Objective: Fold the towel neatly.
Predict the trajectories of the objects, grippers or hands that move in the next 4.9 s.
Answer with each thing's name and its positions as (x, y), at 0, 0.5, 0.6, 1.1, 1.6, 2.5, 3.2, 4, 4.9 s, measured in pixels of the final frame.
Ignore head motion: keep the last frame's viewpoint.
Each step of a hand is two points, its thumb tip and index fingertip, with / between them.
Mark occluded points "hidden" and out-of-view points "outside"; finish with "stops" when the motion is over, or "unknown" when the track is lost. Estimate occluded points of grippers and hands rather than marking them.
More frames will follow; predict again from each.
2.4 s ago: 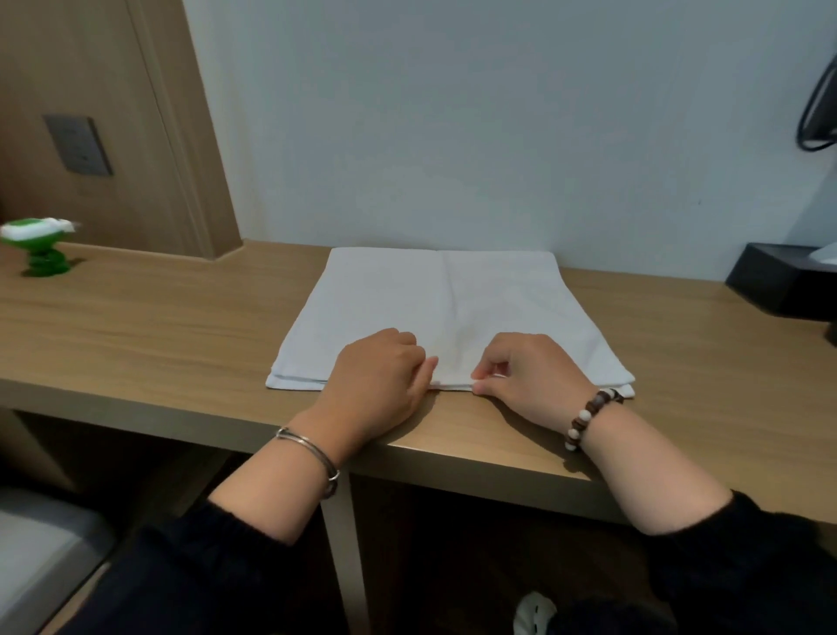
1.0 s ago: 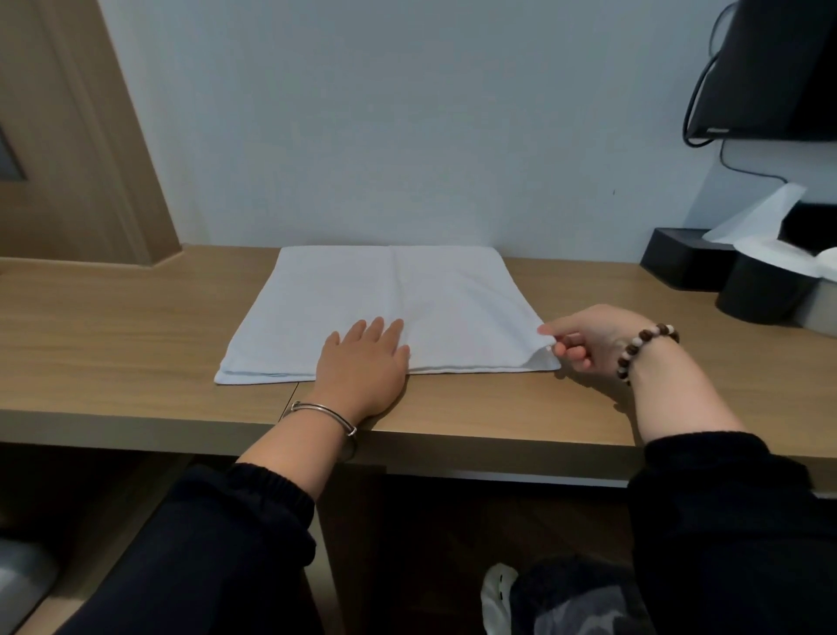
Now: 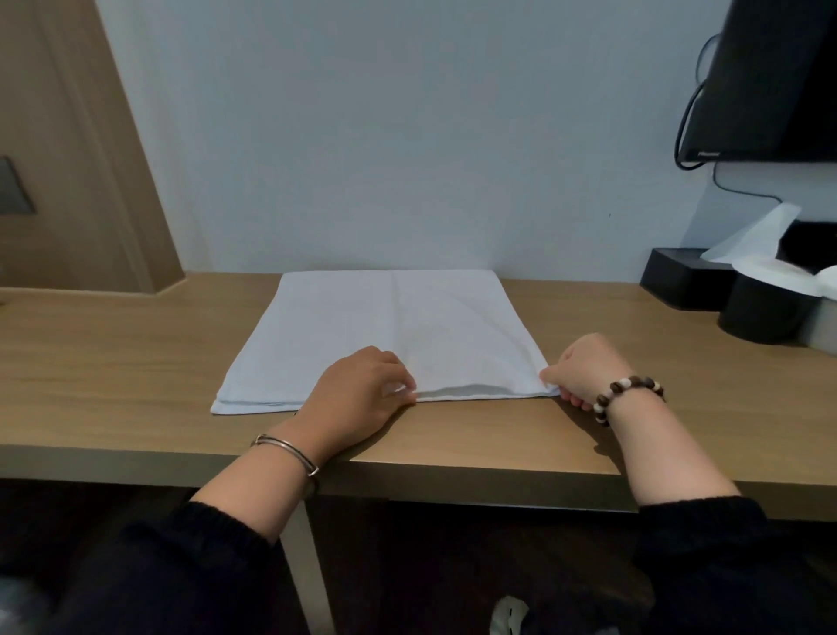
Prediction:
white towel: (388, 338) (387, 337) (385, 337) (394, 335) (395, 340) (389, 344) (390, 369) (370, 394) (399, 405)
left hand: (417, 386)/(416, 382) (400, 392)/(398, 404) (398, 393)/(405, 392) (319, 381)/(316, 395) (296, 403)/(291, 418) (356, 366)/(349, 339) (355, 351)/(341, 323) (340, 344)/(332, 325) (364, 351)/(357, 322)
right hand: (544, 373)/(554, 388) (562, 366)/(560, 385) (546, 352)/(544, 348) (399, 354)/(399, 334) (400, 353)/(400, 333) (439, 343)/(434, 335) (419, 349)/(422, 330) (392, 328)/(392, 332) (403, 321)/(408, 307)

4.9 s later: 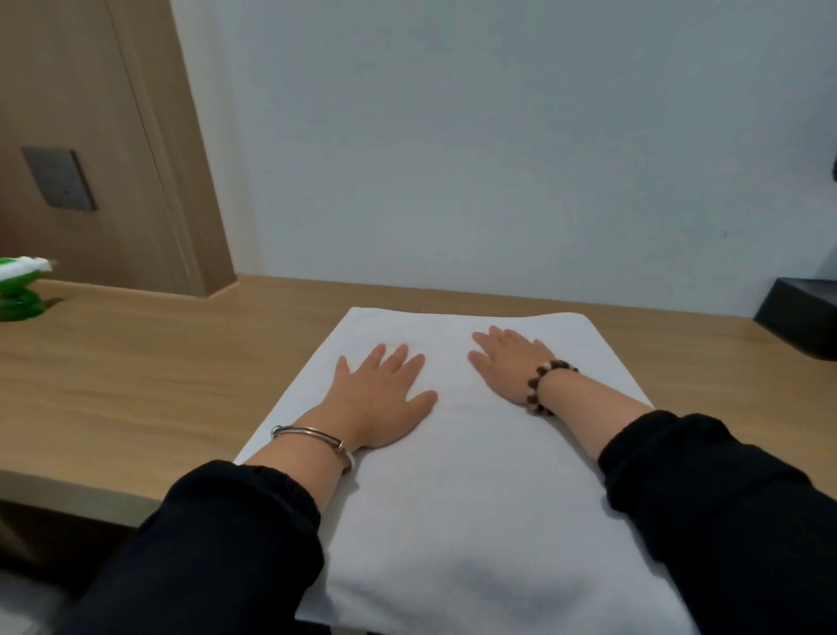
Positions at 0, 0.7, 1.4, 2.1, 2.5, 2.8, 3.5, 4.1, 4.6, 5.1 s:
white towel: (464, 452) (478, 452) (481, 409) (481, 415) (475, 419) (484, 422) (497, 381) (507, 385) (481, 394) (469, 394)
left hand: (430, 388)/(421, 349) (439, 373)/(419, 345) (436, 331)/(425, 311) (384, 323)/(365, 304) (419, 370)/(411, 347) (408, 378)/(400, 345) (378, 422)/(388, 382) (330, 469)/(360, 447) (377, 339)/(375, 351) (356, 304)/(350, 300)
right hand: (473, 351)/(476, 332) (484, 315)/(499, 296) (472, 329)/(467, 319) (544, 320)/(552, 307) (452, 357)/(460, 337) (458, 376)/(458, 347) (419, 414)/(415, 375) (406, 439)/(402, 393) (469, 341)/(463, 326) (564, 295)/(568, 307)

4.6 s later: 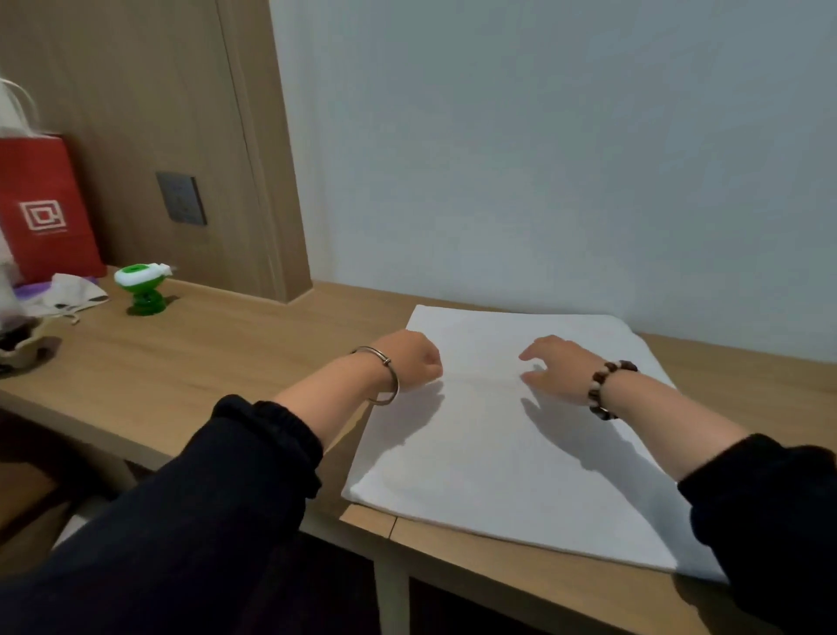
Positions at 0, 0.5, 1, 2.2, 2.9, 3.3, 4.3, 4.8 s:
white towel: (530, 422) (517, 413) (521, 407) (527, 406) (523, 439) (529, 441) stops
left hand: (436, 363)/(433, 372) (417, 319)/(411, 313) (424, 302)/(415, 298) (411, 370)/(408, 370) (459, 423)/(456, 414) (469, 420)/(465, 414) (454, 415)/(446, 418) (452, 418)/(467, 403)
right hand: (522, 371)/(517, 353) (624, 325)/(628, 338) (628, 300)/(639, 305) (656, 389)/(643, 386) (564, 421)/(566, 421) (571, 426)/(571, 429) (607, 426)/(591, 435) (615, 422)/(608, 420)

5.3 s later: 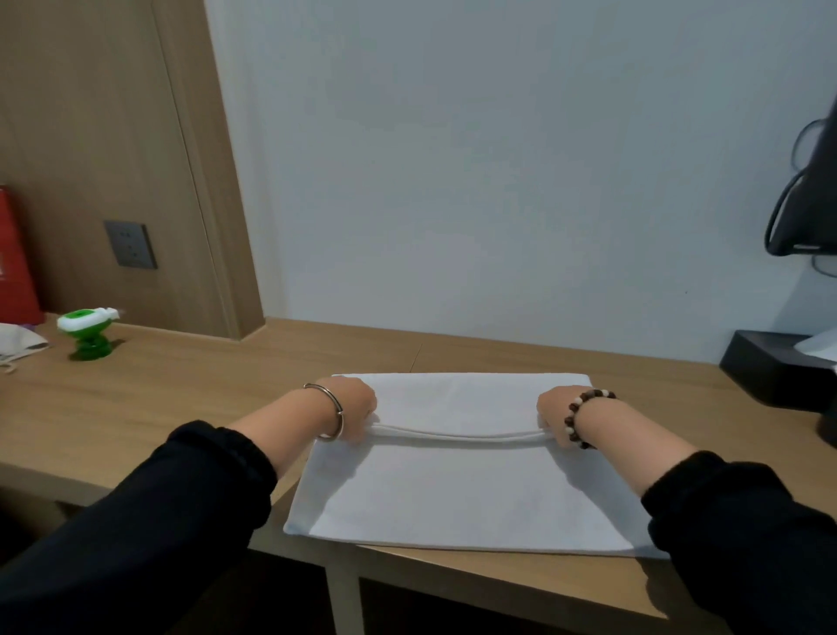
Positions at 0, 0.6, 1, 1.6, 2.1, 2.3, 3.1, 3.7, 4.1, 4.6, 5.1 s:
white towel: (467, 458) (465, 453) (460, 457) (468, 453) (457, 452) (455, 416) (454, 408) (454, 408) (446, 406) (396, 409) (395, 407)
left hand: (357, 422)/(355, 424) (321, 422)/(339, 407) (351, 397)/(352, 405) (333, 369)/(333, 369) (360, 453)/(383, 425) (383, 418)/(385, 394) (358, 420)/(390, 406) (377, 439)/(386, 434) (357, 436)/(388, 422) (411, 440)/(417, 441) (414, 458)/(421, 454)
right hand: (570, 422)/(567, 431) (555, 374)/(546, 373) (562, 404)/(551, 406) (593, 365)/(580, 364) (555, 458)/(506, 418) (540, 423)/(496, 388) (547, 424)/(502, 398) (547, 430)/(503, 398) (575, 424)/(537, 394) (529, 436)/(509, 439) (515, 433)/(507, 439)

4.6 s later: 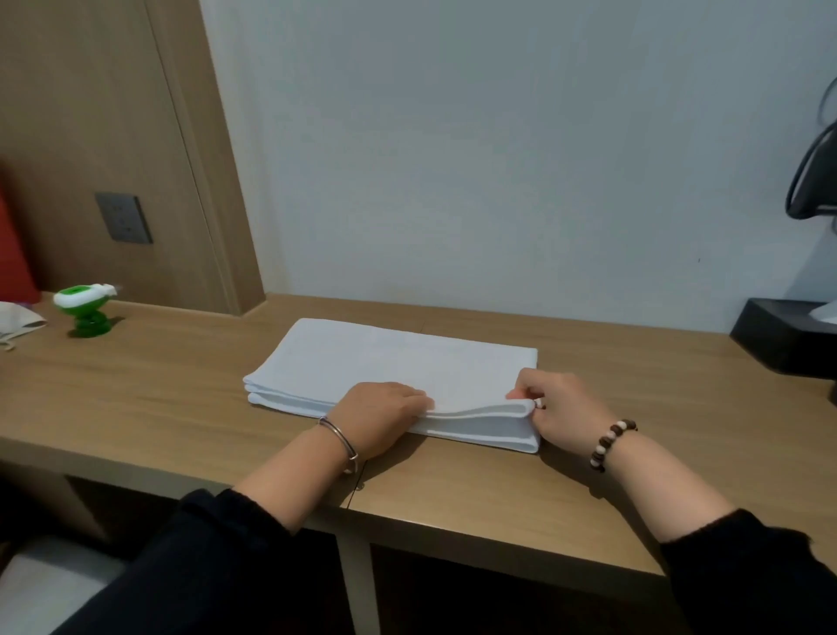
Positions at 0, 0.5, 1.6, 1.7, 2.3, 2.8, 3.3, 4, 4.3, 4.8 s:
white towel: (403, 378) (402, 377) (423, 370) (425, 371) (425, 372) (424, 373) (428, 374) (429, 374) (428, 375) (446, 381)
left hand: (419, 410)/(425, 411) (422, 427)/(429, 423) (401, 403)/(415, 394) (400, 425)/(410, 416) (438, 442)/(408, 453) (434, 442)/(426, 432) (454, 447)/(437, 442) (483, 414)/(478, 381) (488, 416)/(475, 378) (467, 393)/(462, 384)
right hand: (538, 404)/(518, 407) (525, 401)/(516, 407) (494, 393)/(499, 408) (485, 405)/(482, 407) (495, 411)/(479, 406) (525, 395)/(505, 392) (552, 391)/(534, 396) (541, 363)/(557, 400) (536, 376)/(554, 407) (570, 361)/(560, 347)

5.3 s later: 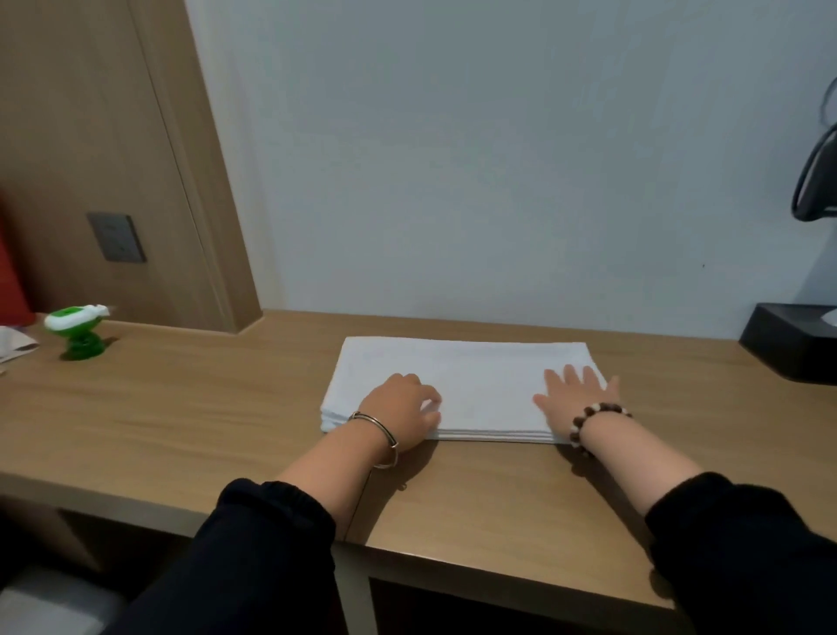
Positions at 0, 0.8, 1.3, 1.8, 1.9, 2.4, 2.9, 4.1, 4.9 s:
white towel: (467, 388) (492, 394) (492, 393) (491, 394) (490, 397) (492, 394) (473, 402) (488, 402) (475, 403)
left hand: (437, 405)/(438, 395) (399, 439)/(397, 427) (391, 446)/(386, 455) (396, 457)/(390, 458) (399, 451)/(395, 456) (353, 415)/(361, 420) (342, 403)/(349, 396) (344, 386)/(329, 389) (400, 412)/(390, 383)
right hand: (543, 391)/(549, 368) (470, 390)/(464, 377) (435, 442)/(435, 434) (450, 441)/(441, 446) (455, 443)/(442, 448) (399, 400)/(410, 375) (409, 421)/(398, 394) (388, 413)/(396, 384) (523, 395)/(531, 379)

